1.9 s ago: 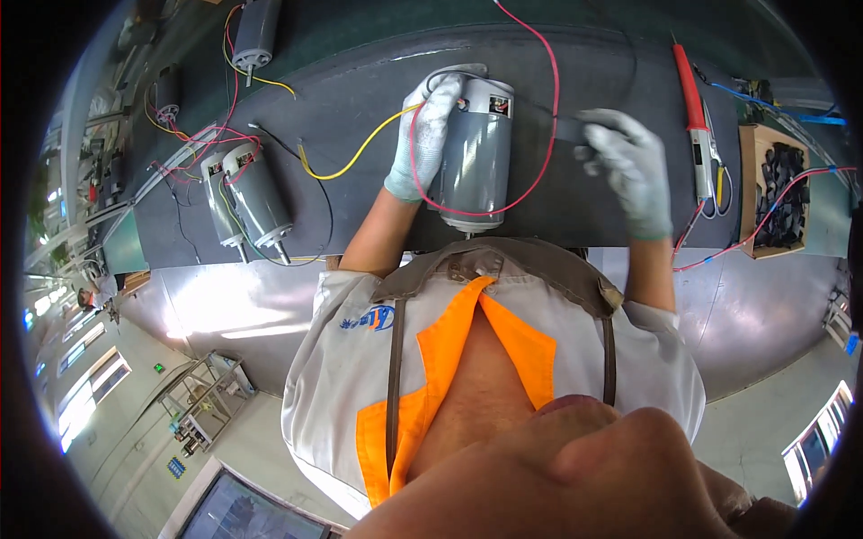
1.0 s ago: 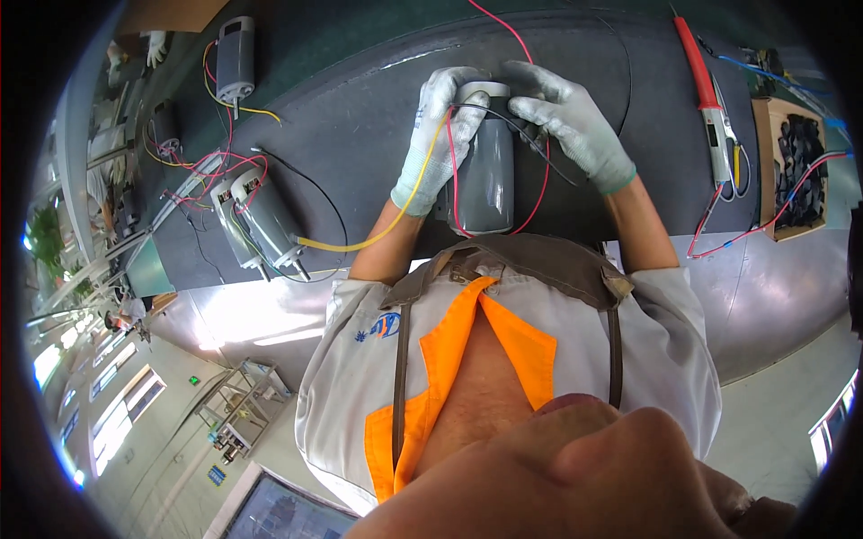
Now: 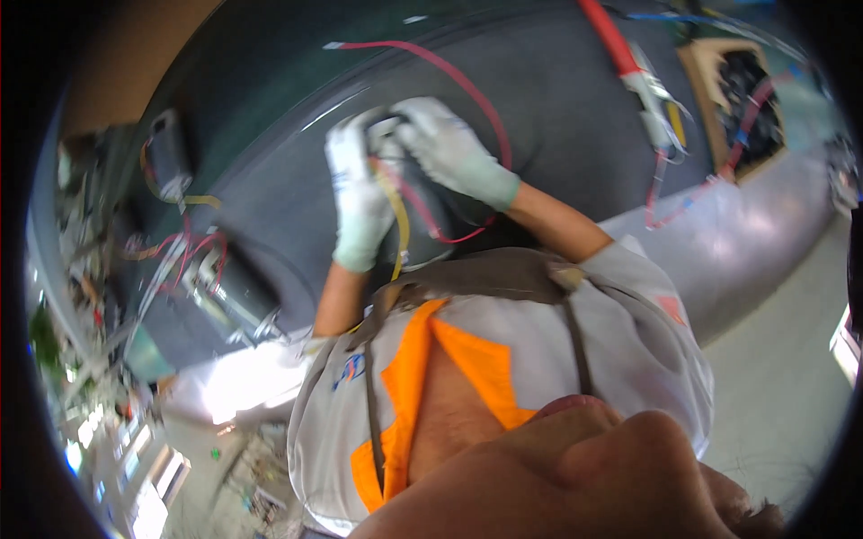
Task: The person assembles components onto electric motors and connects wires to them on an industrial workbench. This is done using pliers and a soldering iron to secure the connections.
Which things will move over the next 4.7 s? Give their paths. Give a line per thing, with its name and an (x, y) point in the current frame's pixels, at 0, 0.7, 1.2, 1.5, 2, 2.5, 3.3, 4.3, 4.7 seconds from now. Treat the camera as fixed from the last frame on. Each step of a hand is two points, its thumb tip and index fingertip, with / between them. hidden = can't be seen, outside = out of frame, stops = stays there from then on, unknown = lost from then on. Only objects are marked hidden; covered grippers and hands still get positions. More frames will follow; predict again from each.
grey electric motor with wires: (421, 202) (431, 201) (418, 207) (414, 213) (408, 209) (403, 208) (401, 204) (263, 89) (185, 119)
small black curved cover: hidden hidden (592, 76) (531, 73) (408, 109) (404, 149) (407, 150) hidden hidden
left hand: (396, 146)/(390, 122) (401, 144)/(410, 124) (392, 140)/(381, 115) (404, 139)/(405, 110) (409, 118)/(390, 106) (363, 143)/(382, 120) (389, 145)/(386, 124) (259, 92)/(240, 81) (283, 68)/(272, 67)
right hand: (401, 141)/(395, 119) (693, 64)/(695, 54) (601, 71)/(600, 52) (539, 77)/(535, 56) (426, 103)/(411, 89) (422, 142)/(412, 132) (412, 152)/(403, 107) (296, 65)/(296, 46) (326, 75)/(327, 50)

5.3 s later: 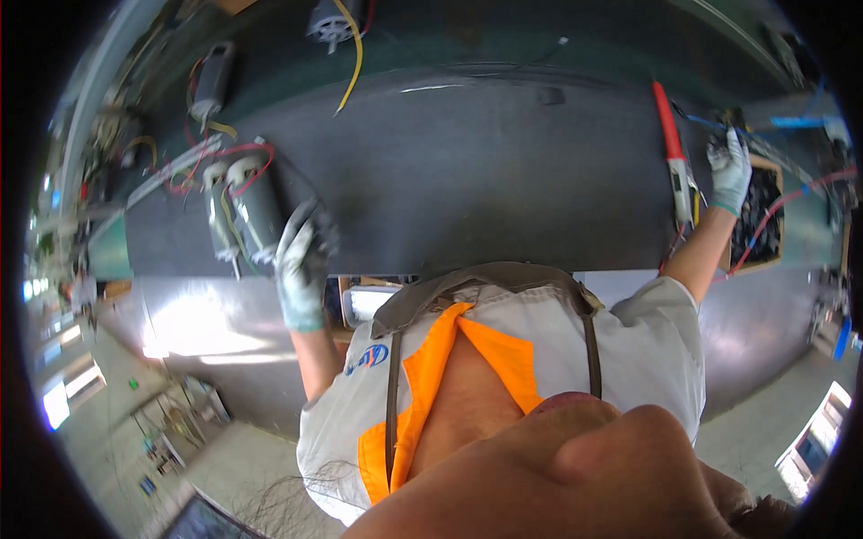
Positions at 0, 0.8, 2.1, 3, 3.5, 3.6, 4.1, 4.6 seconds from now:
red and white test probe: (673, 155) (673, 155) (673, 155) (668, 148) (358, 61) (354, 60) (599, 68) (655, 127)
blue test lead with clip: (708, 124) (592, 163) (560, 155) (546, 171) (564, 183) (557, 180) (567, 169) (707, 173)
left hand: (305, 226)/(311, 200) (296, 189)/(309, 166) (430, 143)/(444, 130) (420, 159)/(443, 141) (439, 161)/(465, 148) (432, 161)/(458, 147) (435, 145)/(467, 140) (272, 125)/(266, 116)
right hand: (729, 133)/(726, 126) (498, 170)/(485, 156) (485, 171)/(454, 121) (667, 174)/(683, 153) (382, 52)/(379, 43) (370, 57)/(370, 49) (618, 85)/(621, 68) (614, 164)/(567, 97)

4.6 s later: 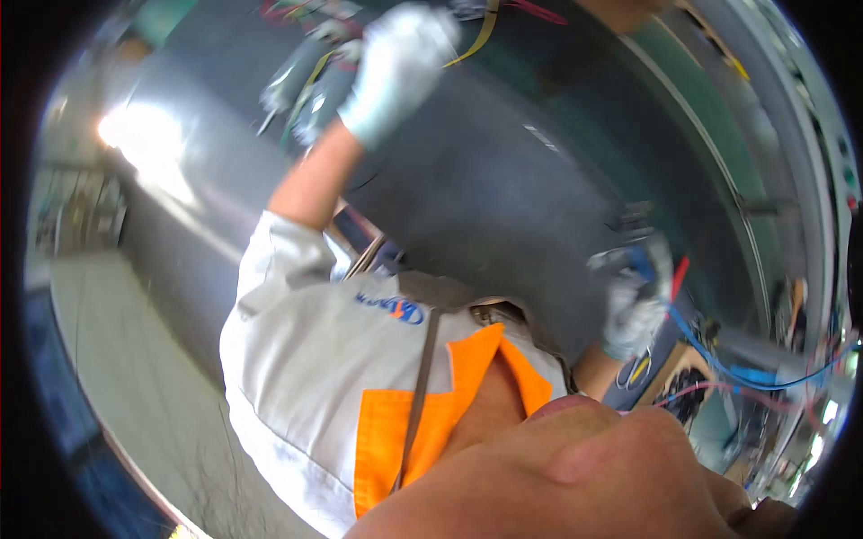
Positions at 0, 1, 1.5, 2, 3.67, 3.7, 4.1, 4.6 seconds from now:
grey electric motor with wires: (324, 101) (456, 190) (518, 221) (502, 225) (504, 227) (503, 227) (512, 234) (535, 256)
small black curved cover: (616, 212) (615, 213) (590, 218) (553, 225) (544, 201) (545, 202) hidden hidden
left hand: (435, 52)/(441, 42) (464, 226)/(416, 147) (498, 235)/(535, 221) (528, 206)/(528, 159) (534, 202)/(549, 181) (533, 203)/(549, 181) (552, 200)/(561, 178) (560, 216)/(570, 205)
right hand: (653, 292)/(649, 231) (606, 220)/(611, 205) (523, 243)/(536, 231) (560, 234)/(557, 220) (535, 213)/(552, 193) (535, 212)/(552, 194) (601, 220)/(613, 212) (673, 361)/(677, 372)

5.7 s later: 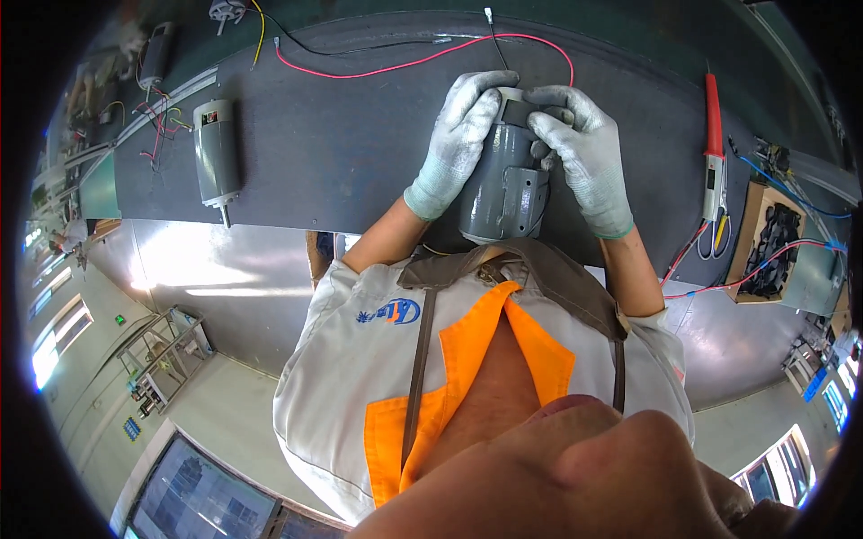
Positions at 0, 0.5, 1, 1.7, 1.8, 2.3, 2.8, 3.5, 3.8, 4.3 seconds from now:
grey electric motor with wires: (506, 168) (507, 166) (507, 162) (508, 164) (510, 164) (492, 162) outside outside stops
blue test lead with clip: (766, 177) (766, 177) (766, 177) (766, 177) (766, 177) (766, 177) (766, 177) (766, 177) (763, 170) (684, 236)
small black curved cover: (518, 113) (518, 113) (518, 117) (508, 118) (505, 117) (495, 108) hidden hidden hidden hidden
left hand: (493, 97)/(513, 82) (499, 100)/(509, 87) (495, 98)/(511, 91) (494, 100)/(503, 90) (491, 102)/(499, 88) (478, 109)/(472, 76) outside (432, 132)/(455, 112) (396, 258)/(405, 253) (499, 137)/(513, 119)
right hand: (536, 117)/(528, 103) (531, 114)/(529, 71) (538, 117)/(533, 64) (516, 116)/(509, 85) (518, 124)/(525, 74) (520, 103)/(530, 89) outside (631, 163)/(626, 141) (773, 176)/(768, 168) (592, 170)/(579, 121)

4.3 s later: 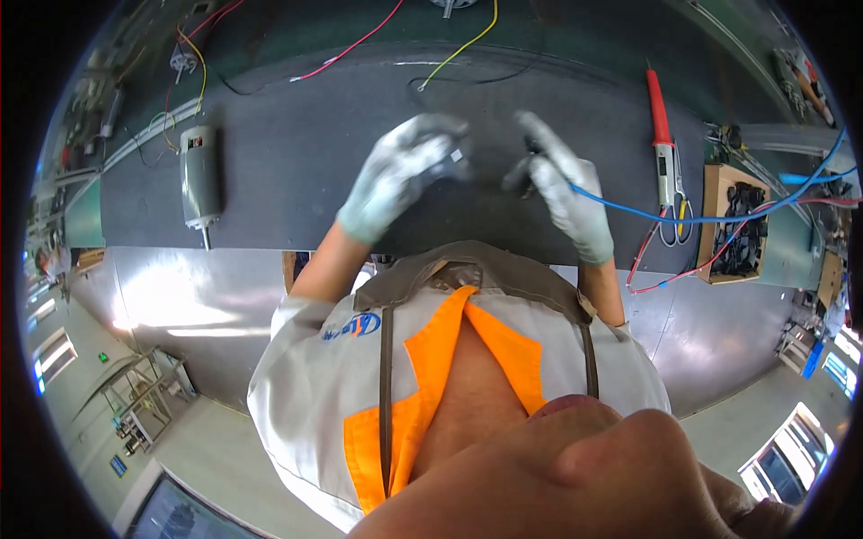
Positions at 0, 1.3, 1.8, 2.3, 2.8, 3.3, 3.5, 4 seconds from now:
grey electric motor with wires: (200, 177) (200, 177) (200, 177) (200, 177) (200, 177) (221, 177) (317, 177) (523, 179)
red and white test probe: (662, 139) (662, 139) (543, 65) (607, 82) (664, 125) stops
blue test lead with clip: (631, 210) (593, 184) (610, 210) (606, 196) (754, 218) (719, 149) (710, 134) (692, 110)
left hand: (446, 143)/(460, 129) (492, 113)/(513, 118) (488, 138)/(514, 143) (483, 139)/(511, 132) (325, 44)/(320, 48) (243, 177)/(209, 166) (334, 196)/(281, 160) (509, 199)/(476, 117)
right hand: (532, 162)/(519, 124) (560, 177)/(572, 120) (573, 86)/(576, 54) (621, 116)/(629, 82) (693, 178)/(661, 103) (505, 135)/(509, 110) (497, 162)/(497, 140) (744, 179)/(745, 175)

